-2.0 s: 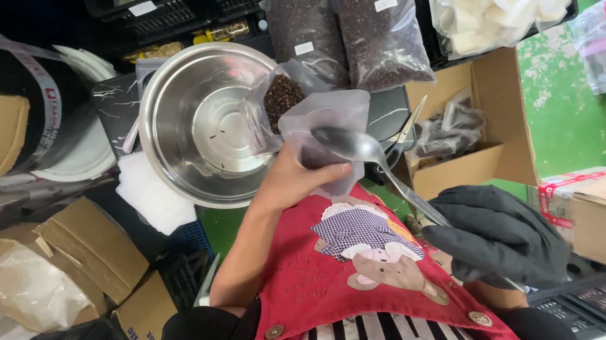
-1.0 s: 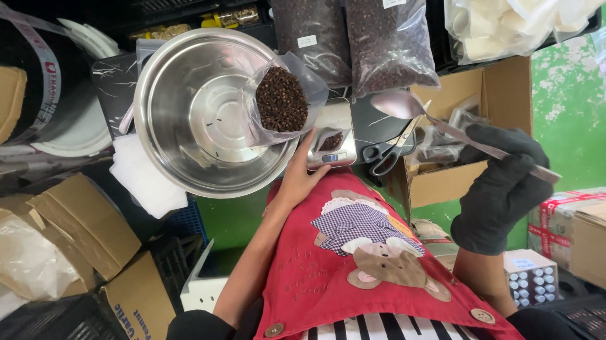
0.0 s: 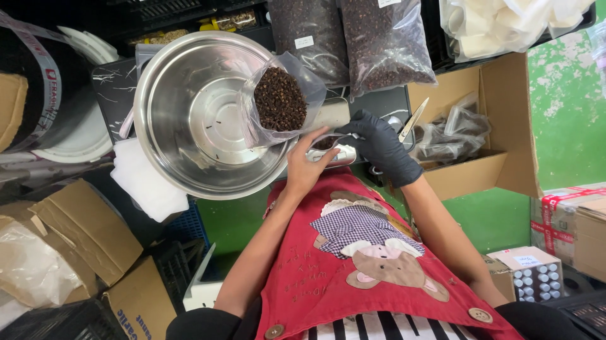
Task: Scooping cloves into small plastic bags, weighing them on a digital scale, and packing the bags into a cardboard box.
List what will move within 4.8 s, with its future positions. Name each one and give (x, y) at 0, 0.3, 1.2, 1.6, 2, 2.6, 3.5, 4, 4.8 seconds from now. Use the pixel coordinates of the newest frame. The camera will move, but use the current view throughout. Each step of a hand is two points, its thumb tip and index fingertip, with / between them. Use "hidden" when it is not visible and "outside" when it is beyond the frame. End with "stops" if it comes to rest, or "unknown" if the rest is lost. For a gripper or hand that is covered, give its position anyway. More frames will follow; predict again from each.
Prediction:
metal spoon: (403, 144) (391, 148) (466, 172) (462, 207) (460, 231) (457, 251) hidden hidden hidden
small plastic pouch with cloves: (329, 144) (344, 161) (415, 163) (464, 138) (417, 164) (424, 188) hidden hidden hidden
open cardboard box of filled pouches: (469, 130) (469, 130) (469, 130) (469, 130) (469, 130) (469, 130) (422, 144) (476, 133) (470, 127)
left hand: (339, 150)/(327, 127) (354, 149)/(350, 145) (410, 166)/(411, 140) (390, 170)/(398, 163) (415, 184)/(422, 182) (420, 195)/(421, 194) unknown
right hand: (340, 140)/(337, 129) (361, 149)/(364, 143) (443, 160)/(450, 156) (476, 146)/(476, 152) (424, 173)/(429, 172) (431, 200)/(432, 201) (366, 124)/(381, 133) (419, 97)/(411, 106) (428, 82)/(424, 83)

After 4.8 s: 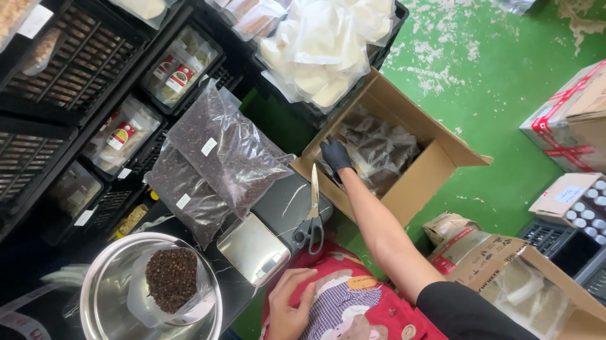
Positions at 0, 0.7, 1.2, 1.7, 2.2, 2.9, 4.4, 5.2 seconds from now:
open cardboard box of filled pouches: (379, 153) (380, 150) (382, 152) (379, 153) (380, 151) (383, 159) (379, 130) (392, 153)
left hand: (313, 281)/(317, 273) (325, 251)/(332, 241) (334, 118)/(322, 120) (331, 113)/(320, 115) (353, 131)/(350, 127) (342, 271)/(349, 258) (353, 185)/(354, 182) (362, 203)/(349, 196)
right hand: (321, 141)/(324, 138) (331, 123)/(329, 127) (362, 97)/(367, 97) (391, 100)/(390, 96) (393, 92)/(391, 83) (389, 212)/(387, 209) (312, 133)/(313, 138) (417, 211)/(420, 211)

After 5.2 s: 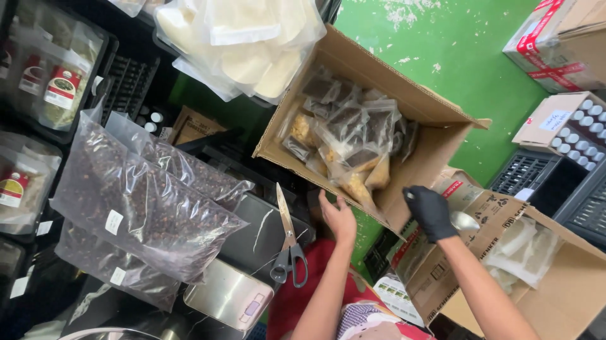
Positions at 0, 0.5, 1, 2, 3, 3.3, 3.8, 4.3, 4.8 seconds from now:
metal spoon: (460, 221) (470, 239) (459, 229) outside outside outside outside outside outside
open cardboard box of filled pouches: (365, 132) (365, 134) (330, 201) stops
left hand: (339, 198)/(323, 191) (347, 182)/(314, 176) (372, 262)/(358, 233) outside outside outside outside outside outside
right hand: (402, 194)/(405, 192) (420, 196)/(421, 196) (448, 214)/(426, 204) outside outside outside outside outside outside

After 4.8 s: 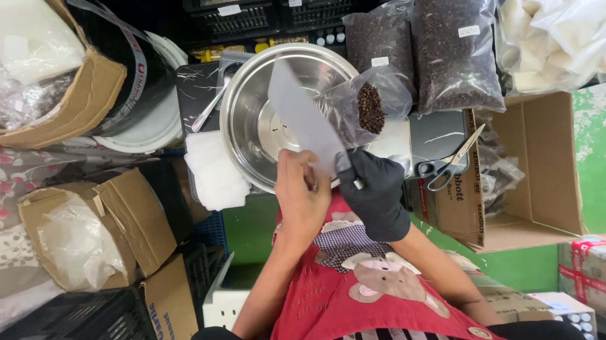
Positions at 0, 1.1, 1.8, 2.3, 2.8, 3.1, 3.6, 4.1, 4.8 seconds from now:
metal spoon: (365, 181) (388, 167) (398, 164) (369, 191) (475, 108) (447, 116) (414, 115) (417, 126) (404, 123)
small translucent plastic pouch: (305, 121) (323, 137) (325, 139) (285, 248) (303, 185) (309, 166) (324, 171) (323, 168) (321, 162)
left hand: (318, 175)/(314, 162) (282, 128)/(275, 135) (270, 134)/(268, 141) (301, 240)/(344, 194) (296, 165)/(315, 153) (295, 140)/(309, 138) (316, 152)/(317, 130) (320, 149)/(321, 131) (321, 150)/(314, 126)
right hand: (339, 159)/(344, 176) (348, 146)/(351, 148) (359, 148)/(359, 148) (322, 229)/(311, 211) (496, 98)/(455, 115) (429, 115)/(423, 101) (404, 110)/(409, 111) (442, 111)/(413, 122) (431, 110)/(410, 111)

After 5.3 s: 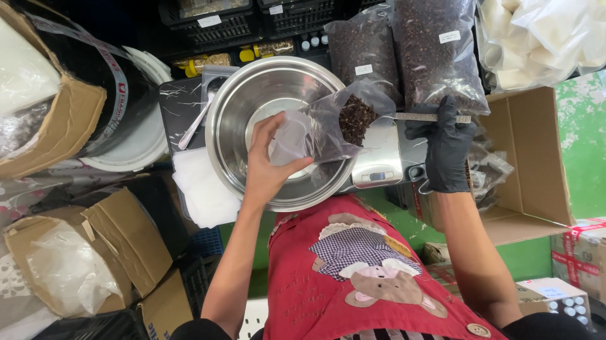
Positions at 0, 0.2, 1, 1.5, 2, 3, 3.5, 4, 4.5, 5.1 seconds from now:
metal spoon: (412, 117) (426, 114) (343, 148) (384, 138) (390, 135) (370, 152) (376, 147) (387, 119) (375, 138) (419, 127)
small translucent plastic pouch: (294, 140) (299, 135) (314, 131) (310, 149) (310, 149) (326, 136) (315, 138) (309, 148) (318, 152) (307, 139)
left hand: (316, 163)/(284, 114) (321, 158)/(291, 109) (339, 151)/(300, 104) (322, 157)/(298, 118) (325, 158)/(298, 121) (347, 160)/(312, 107) (343, 155)/(298, 112) (323, 163)/(297, 119) (336, 174)/(310, 123) (331, 158)/(299, 115)
right hand: (450, 99)/(424, 112) (470, 90)/(442, 103) (357, 167)/(354, 158) (382, 135)/(379, 138) (415, 122)/(391, 126) (387, 141)/(375, 154) (372, 169)/(372, 160) (387, 128)/(392, 124) (386, 124)/(370, 129) (449, 115)/(426, 121)

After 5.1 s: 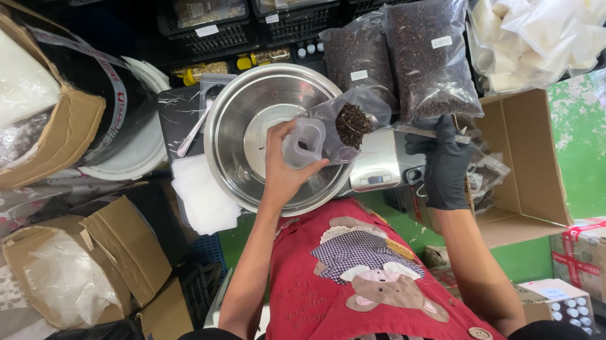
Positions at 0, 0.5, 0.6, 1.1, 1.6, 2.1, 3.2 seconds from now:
metal spoon: (415, 130) (394, 139) (354, 158) (374, 132) (374, 137) (410, 125) (396, 125)
small translucent plastic pouch: (305, 144) (329, 145) (330, 144) (312, 157) (315, 158) (304, 143) (306, 150)
left hand: (329, 162)/(296, 120) (348, 173)/(324, 117) (349, 174)/(322, 116) (327, 177)/(302, 132) (331, 179)/(305, 134) (327, 163)/(295, 120) (321, 167)/(298, 127)
right hand: (443, 118)/(422, 124) (407, 119)/(390, 130) (366, 161)/(364, 157) (377, 137)/(376, 136) (393, 125)/(376, 131) (445, 104)/(424, 120) (403, 121)/(400, 119)

